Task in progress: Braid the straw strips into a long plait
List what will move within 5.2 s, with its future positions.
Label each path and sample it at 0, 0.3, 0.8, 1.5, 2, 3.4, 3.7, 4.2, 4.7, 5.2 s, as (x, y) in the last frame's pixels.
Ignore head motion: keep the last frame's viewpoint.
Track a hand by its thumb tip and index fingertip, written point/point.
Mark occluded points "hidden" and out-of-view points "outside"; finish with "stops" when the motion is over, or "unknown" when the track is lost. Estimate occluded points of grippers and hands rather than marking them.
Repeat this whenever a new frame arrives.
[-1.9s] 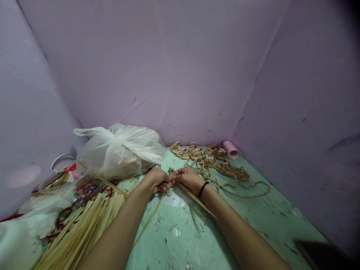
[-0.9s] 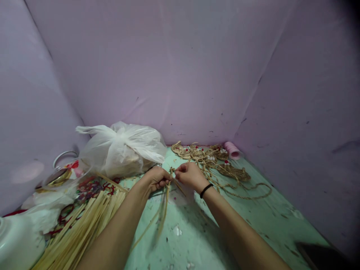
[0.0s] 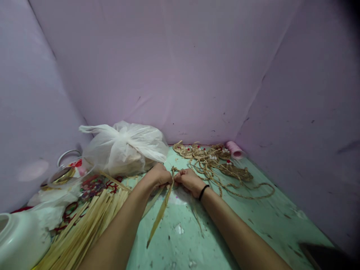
left hand: (171, 184)/(170, 183) (174, 190)/(176, 187) (174, 178)/(177, 181) (175, 180)/(173, 180) (172, 182)/(169, 181) (178, 191)/(176, 185) (171, 173)/(170, 179) (174, 185)/(171, 186) (175, 184)/(171, 182) (173, 184)/(169, 183)
right hand: (176, 182)/(175, 182) (177, 182)/(177, 181) (177, 180)/(177, 181) (177, 182)/(178, 185) (176, 187)/(174, 189) (177, 184)/(182, 181) (176, 183)/(177, 184) (177, 186)/(175, 185) (178, 185)/(179, 186) (172, 187)/(174, 190)

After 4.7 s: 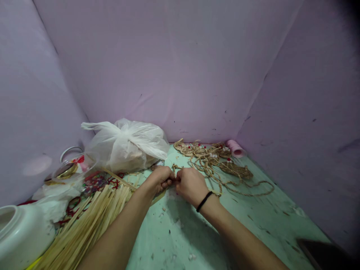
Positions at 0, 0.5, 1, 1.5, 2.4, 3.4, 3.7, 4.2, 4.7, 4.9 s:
left hand: (175, 180)/(172, 178) (174, 181)/(170, 180) (174, 180)/(171, 181) (175, 186)/(174, 184) (175, 182)/(176, 185) (175, 180)/(170, 180) (176, 182)/(173, 183) (176, 184)/(172, 184) (177, 185)/(169, 186) (171, 183)/(168, 186)
right hand: (179, 182)/(179, 183) (173, 183)/(175, 186) (176, 182)/(177, 185) (177, 181)/(180, 181) (177, 183)/(177, 184) (176, 190)/(174, 190) (181, 171)/(183, 178) (176, 185)/(177, 186) (176, 183)/(183, 183) (177, 184)/(181, 185)

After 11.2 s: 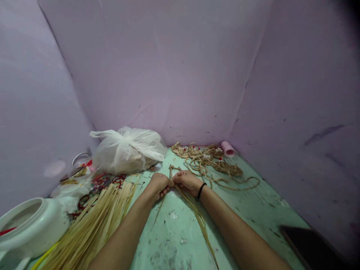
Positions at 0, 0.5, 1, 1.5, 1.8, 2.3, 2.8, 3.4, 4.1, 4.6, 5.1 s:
flat straw strip: (200, 220) (189, 202) hidden hidden hidden hidden hidden hidden hidden hidden hidden
left hand: (172, 186)/(169, 186) (172, 184)/(168, 185) (168, 183)/(167, 182) (169, 183)/(165, 184) (171, 182)/(167, 184) (169, 185)/(168, 187) (167, 184)/(163, 181) (167, 186)/(167, 189) (165, 176)/(167, 180) (171, 186)/(166, 185) (170, 186)/(167, 183)
right hand: (174, 183)/(174, 183) (174, 183)/(174, 184) (169, 187)/(171, 189) (177, 173)/(176, 174) (172, 182)/(168, 184) (171, 183)/(171, 185) (170, 183)/(171, 185) (171, 185)/(172, 185) (173, 183)/(173, 184) (174, 187)/(172, 188) (174, 187)/(174, 188)

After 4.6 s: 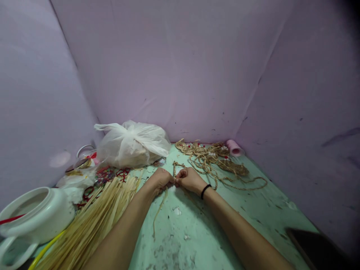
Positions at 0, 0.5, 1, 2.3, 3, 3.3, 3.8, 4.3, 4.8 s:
left hand: (175, 182)/(170, 180) (174, 181)/(171, 179) (174, 184)/(170, 187) (150, 172)/(150, 173) (145, 174)/(146, 174) (149, 174)/(149, 174) (153, 173)/(154, 173) (169, 181)/(171, 182) (174, 181)/(171, 182)

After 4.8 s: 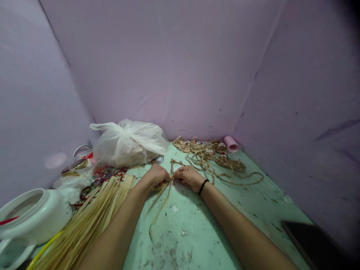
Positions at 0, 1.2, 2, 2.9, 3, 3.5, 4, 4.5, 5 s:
flat straw strip: (155, 196) (193, 190) (188, 193) hidden hidden hidden hidden hidden hidden
left hand: (171, 179)/(168, 180) (175, 175)/(172, 178) (173, 176)/(171, 177) (172, 177)/(164, 176) (171, 178)/(165, 176) (171, 176)/(169, 178) (166, 179)/(166, 183) (142, 182)/(140, 180) (139, 185)/(142, 184)
right hand: (174, 177)/(176, 178) (176, 175)/(177, 177) (175, 178)/(175, 177) (175, 183)/(172, 187) (174, 184)/(171, 187) (171, 179)/(171, 180) stops

